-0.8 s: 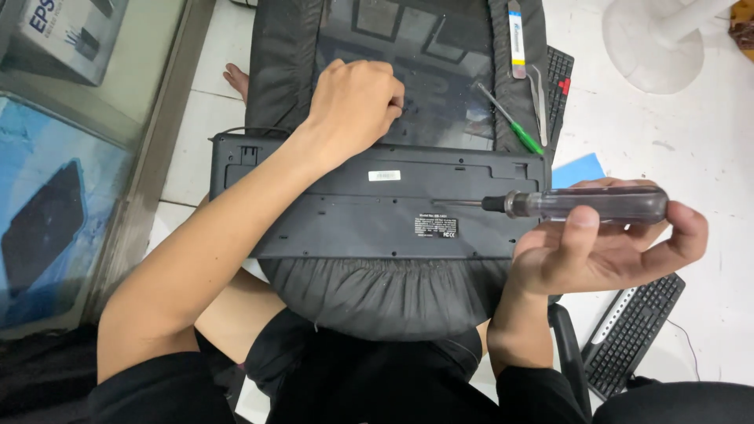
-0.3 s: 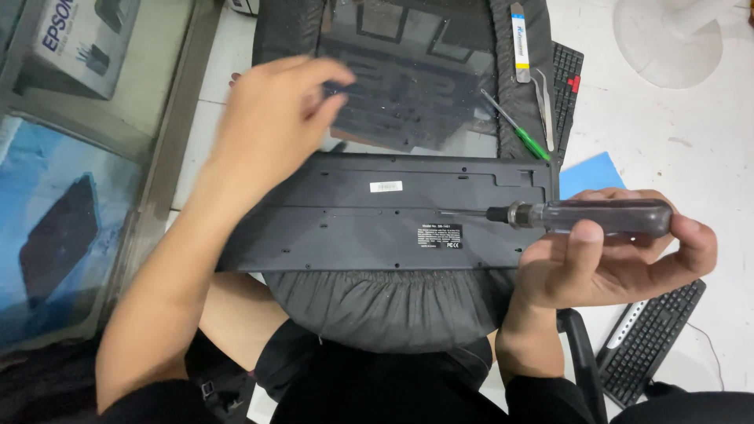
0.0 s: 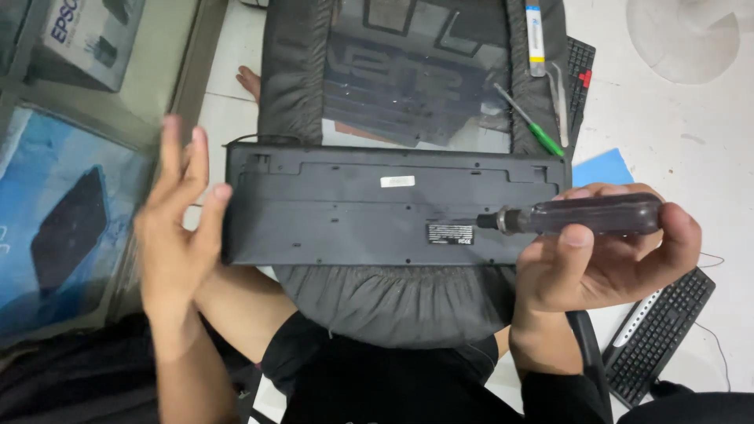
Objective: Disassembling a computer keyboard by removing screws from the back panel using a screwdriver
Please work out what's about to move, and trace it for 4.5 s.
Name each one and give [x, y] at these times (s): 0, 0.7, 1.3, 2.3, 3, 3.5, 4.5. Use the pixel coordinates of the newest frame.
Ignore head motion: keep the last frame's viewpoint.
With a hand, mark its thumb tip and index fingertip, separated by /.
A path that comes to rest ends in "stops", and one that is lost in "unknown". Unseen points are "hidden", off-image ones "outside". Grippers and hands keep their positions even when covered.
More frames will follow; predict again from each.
screwdriver with translucent dark handle: [554, 217] [439, 133] [446, 189] [369, 267] [348, 285] [371, 281] [333, 311]
left hand: [221, 185]/[201, 133] [241, 254]/[216, 203] [217, 252]/[207, 208] [308, 286]/[253, 232] [305, 278]/[258, 230] [303, 278]/[265, 236] [299, 280]/[267, 236]
right hand: [584, 227]/[670, 215] [477, 133]/[556, 98] [486, 198]/[544, 158] [403, 277]/[428, 251] [385, 316]/[397, 302] [434, 279]/[384, 249] [363, 342]/[346, 289]

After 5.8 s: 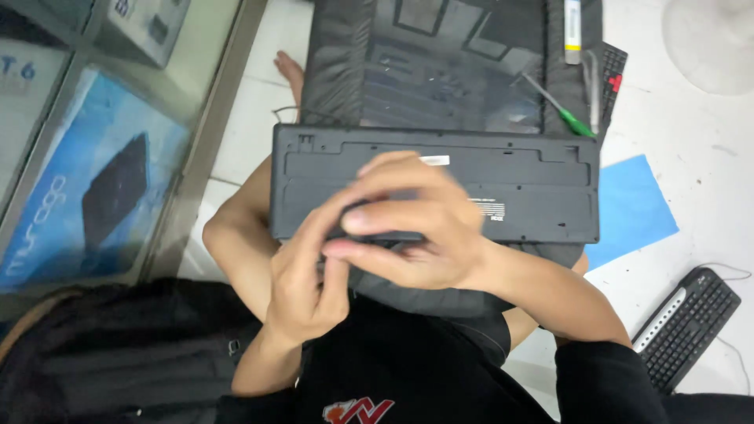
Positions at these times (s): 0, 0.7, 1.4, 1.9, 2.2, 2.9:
screwdriver with translucent dark handle: [368, 219] [361, 241] [369, 232] [356, 224] [375, 221] [380, 225]
left hand: [336, 244]/[347, 199] [351, 247]/[360, 212] [361, 253]/[375, 200] [368, 257]/[345, 207] [377, 244]/[358, 208] [353, 243]/[354, 226]
right hand: [330, 248]/[353, 222] [352, 260]/[357, 227] [359, 272]/[380, 223] [364, 234]/[386, 214] [356, 234]/[392, 203] [391, 243]/[391, 214]

